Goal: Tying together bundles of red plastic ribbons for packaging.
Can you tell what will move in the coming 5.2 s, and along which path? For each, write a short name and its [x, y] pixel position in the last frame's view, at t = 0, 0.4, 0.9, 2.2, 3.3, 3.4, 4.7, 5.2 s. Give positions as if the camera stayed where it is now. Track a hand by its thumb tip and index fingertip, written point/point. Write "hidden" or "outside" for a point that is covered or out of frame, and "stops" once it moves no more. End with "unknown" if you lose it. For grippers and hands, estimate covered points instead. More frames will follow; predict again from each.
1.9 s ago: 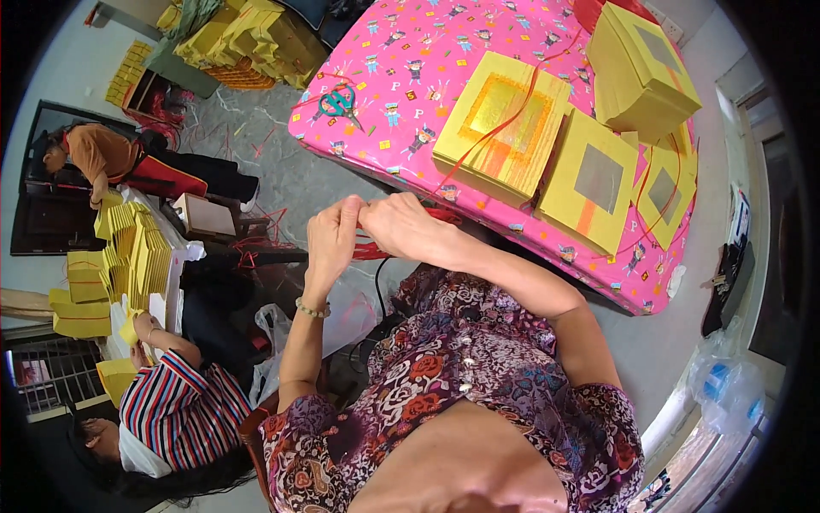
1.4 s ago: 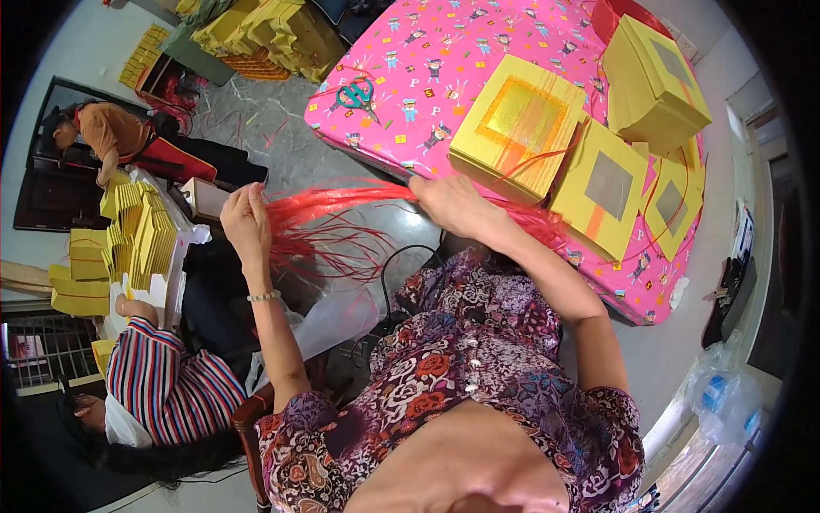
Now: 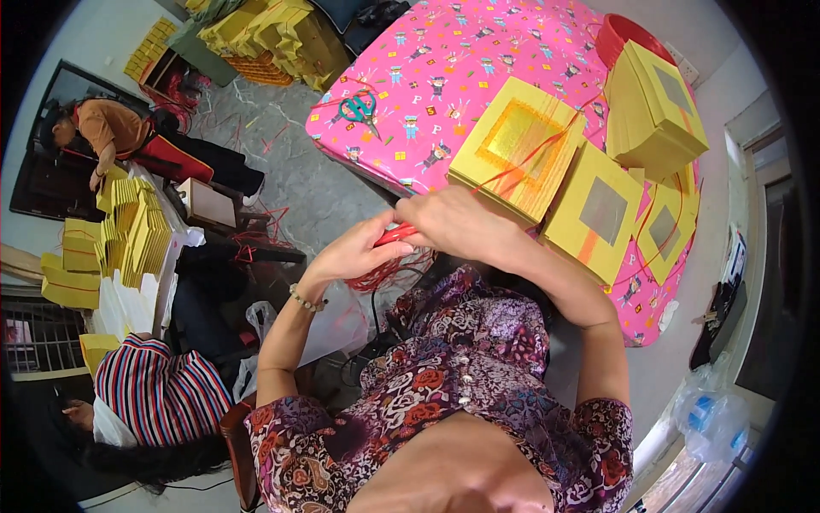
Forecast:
bundle of red plastic ribbons: [395, 236] [352, 179] [357, 163] [318, 218] [346, 210] [358, 213] [379, 223] [393, 218]
left hand: [408, 244]/[406, 223] [359, 189]/[375, 203] [365, 166]/[389, 161] [256, 181]/[248, 173] [275, 181]/[282, 187] [281, 177]/[293, 178] [343, 199]/[340, 226] [374, 208]/[367, 172]
right hand: [410, 236]/[418, 217] [432, 162]/[435, 156] [391, 183]/[384, 167] [410, 230]/[415, 223] [409, 216]/[414, 211] [408, 215]/[411, 211] [418, 228]/[424, 218] [432, 220]/[432, 213]

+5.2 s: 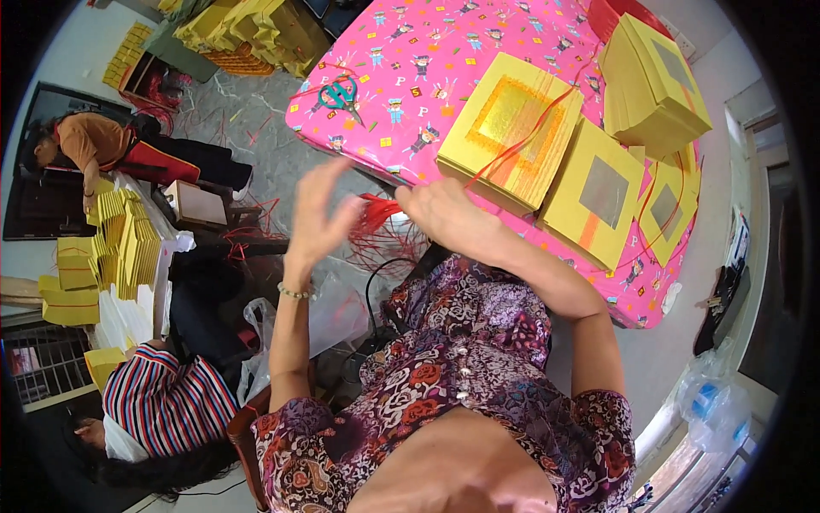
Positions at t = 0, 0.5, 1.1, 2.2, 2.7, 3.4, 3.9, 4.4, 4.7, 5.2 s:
bundle of red plastic ribbons: [379, 210] [373, 181] [377, 156] [234, 263] [262, 245] [344, 213] [324, 221] [340, 221] [347, 220] [346, 208]
left hand: [358, 202]/[348, 164] [371, 198]/[373, 201] [398, 180]/[412, 168] [70, 328]/[100, 335] [113, 212]/[151, 238] [310, 198]/[278, 149] [260, 194]/[264, 210] [286, 186]/[299, 178] [314, 197]/[315, 222] [275, 178]/[290, 169]
right hand: [420, 208]/[420, 202] [431, 167]/[443, 159] [387, 169]/[383, 161] [346, 254]/[344, 237] [338, 296]/[320, 198] [396, 214]/[397, 205] [379, 231]/[386, 218] [380, 220]/[379, 214] [378, 220]/[382, 212] [386, 206]/[385, 199]

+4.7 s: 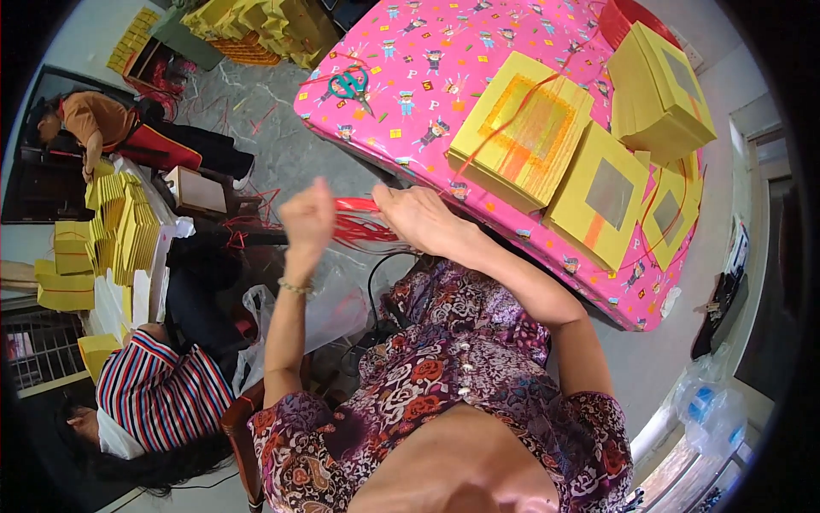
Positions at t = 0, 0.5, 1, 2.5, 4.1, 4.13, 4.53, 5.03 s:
bundle of red plastic ribbons: [355, 208] [354, 196] [332, 192] [347, 150] [302, 218] [305, 214] [330, 228] [321, 181]
left hand: [322, 183]/[321, 209] [284, 161]/[299, 153] [255, 184]/[273, 199] [358, 150]/[377, 151] [257, 170]/[240, 146] [268, 170]/[246, 140] [313, 196]/[316, 214] [217, 194]/[225, 200]
right hand: [386, 209]/[391, 202] [395, 196]/[394, 189] [412, 190]/[415, 184] [383, 157]/[374, 140] [384, 207]/[387, 199] [387, 208]/[389, 199] [348, 219]/[348, 206] [423, 195]/[425, 189]

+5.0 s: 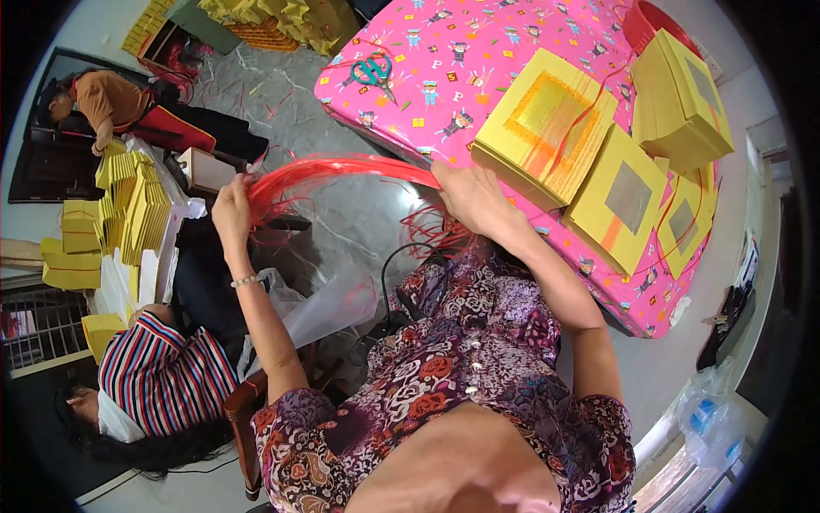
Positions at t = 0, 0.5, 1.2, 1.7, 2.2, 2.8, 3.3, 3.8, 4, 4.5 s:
bundle of red plastic ribbons: [340, 167] [382, 191] [414, 223] [401, 183] [438, 198] [400, 127] [427, 134] [435, 136] [421, 135] [326, 207]
left hand: [232, 176]/[239, 182] [352, 160]/[352, 186] [399, 172]/[402, 183] [334, 162]/[335, 169] [426, 187]/[420, 210] [391, 149]/[405, 169] [439, 158]/[428, 128] [452, 168]/[455, 146] [435, 157]/[442, 141] [203, 157]/[245, 160]
right hand: [443, 187]/[445, 180] [404, 191]/[414, 181] [416, 196]/[422, 186] [463, 189]/[465, 179] [449, 200]/[459, 189] [496, 103]/[491, 102] [438, 120]/[422, 111] [454, 115]/[437, 104] [440, 130]/[432, 112] [381, 258]/[384, 242]

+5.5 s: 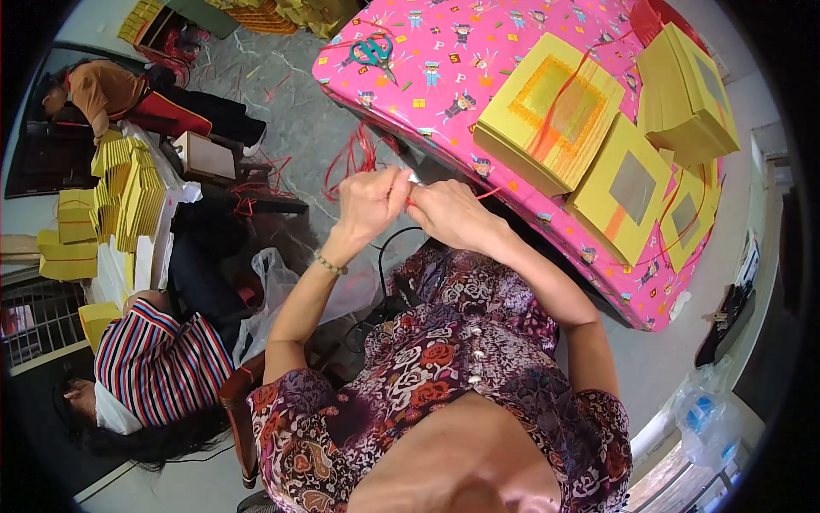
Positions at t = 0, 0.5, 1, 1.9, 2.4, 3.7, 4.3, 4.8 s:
bundle of red plastic ribbons: [409, 200] [365, 163] [410, 170] [370, 155] [403, 188] [417, 188] [415, 166] [421, 146]
left hand: [402, 173]/[394, 181] [293, 131]/[296, 139] [359, 154]/[377, 143] [250, 134]/[260, 133] [393, 150]/[393, 166] [411, 151]/[411, 165] [396, 138]/[388, 127] [394, 163]/[399, 149]
right hand: [413, 208]/[421, 199] [443, 184]/[451, 180] [438, 178]/[436, 170] [441, 168]/[443, 159] [421, 183]/[421, 174] [429, 177]/[433, 171] [457, 170]/[464, 159] [471, 152]/[479, 136]

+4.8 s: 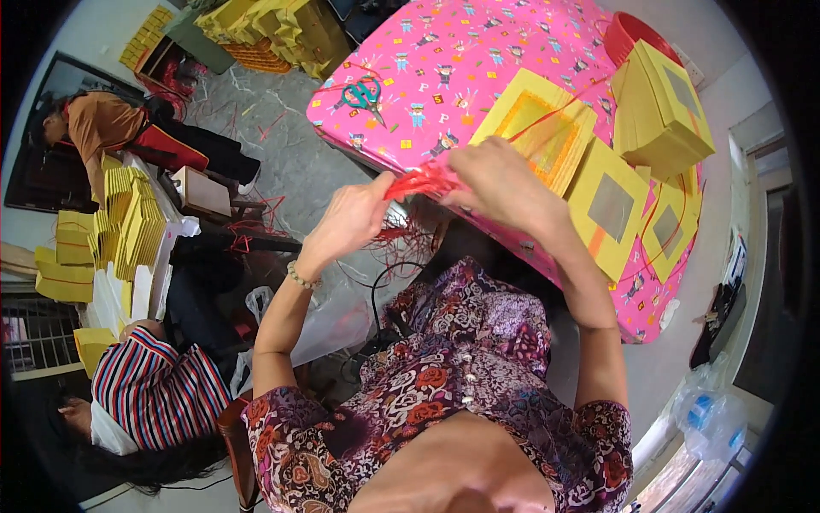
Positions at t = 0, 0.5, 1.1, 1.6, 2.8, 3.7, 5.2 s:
bundle of red plastic ribbons: [407, 186] [401, 136] [314, 154] [273, 232] [329, 198] [351, 198] [403, 241]
left hand: [384, 202]/[388, 190] [407, 151]/[420, 147] [335, 143]/[357, 148] [113, 214]/[144, 228] [222, 182]/[236, 204] [269, 179]/[273, 189] [403, 192]/[405, 206]
right hand: [453, 189]/[460, 174] [426, 149]/[424, 141] [389, 188]/[406, 135] [385, 262]/[387, 248] [438, 222]/[440, 213] [425, 209]/[430, 205] [418, 213]/[419, 211]

